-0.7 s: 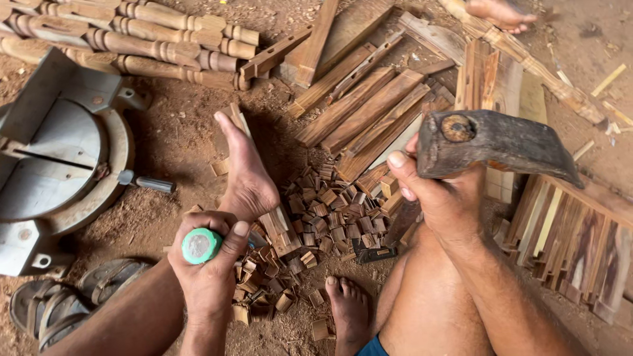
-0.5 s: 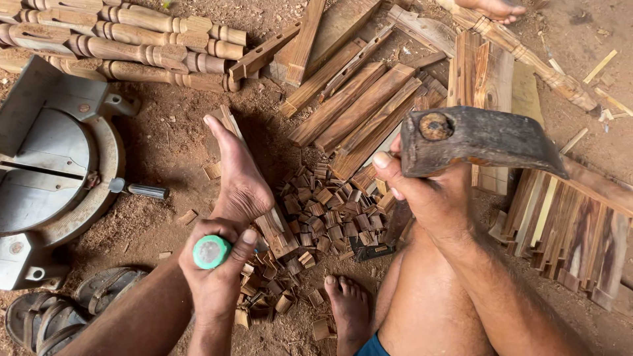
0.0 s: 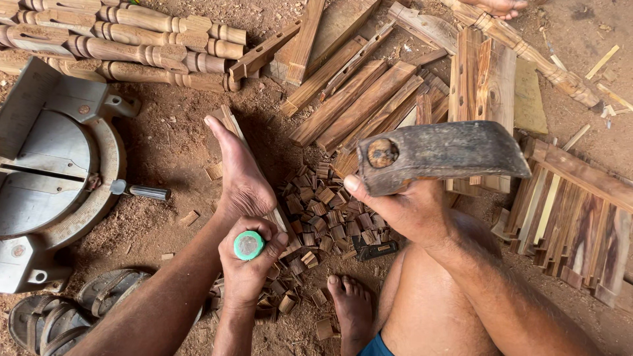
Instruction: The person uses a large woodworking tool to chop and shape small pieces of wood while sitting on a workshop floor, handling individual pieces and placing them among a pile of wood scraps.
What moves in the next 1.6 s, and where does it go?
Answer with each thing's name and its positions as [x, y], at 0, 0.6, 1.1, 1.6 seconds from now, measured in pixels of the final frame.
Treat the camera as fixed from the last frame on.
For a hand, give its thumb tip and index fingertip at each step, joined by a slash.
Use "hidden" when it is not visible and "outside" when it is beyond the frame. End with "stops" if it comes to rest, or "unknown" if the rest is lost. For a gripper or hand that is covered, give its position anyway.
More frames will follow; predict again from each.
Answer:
adze with dark handle: [430, 156] [335, 239] [332, 240] [294, 243]
left hand: [283, 237]/[269, 238] [213, 112]/[236, 137] [213, 117]/[234, 137] [223, 113]/[220, 120]
right hand: [351, 183]/[366, 167] [306, 241]/[307, 223] [305, 242]/[315, 226] [302, 234]/[305, 220]

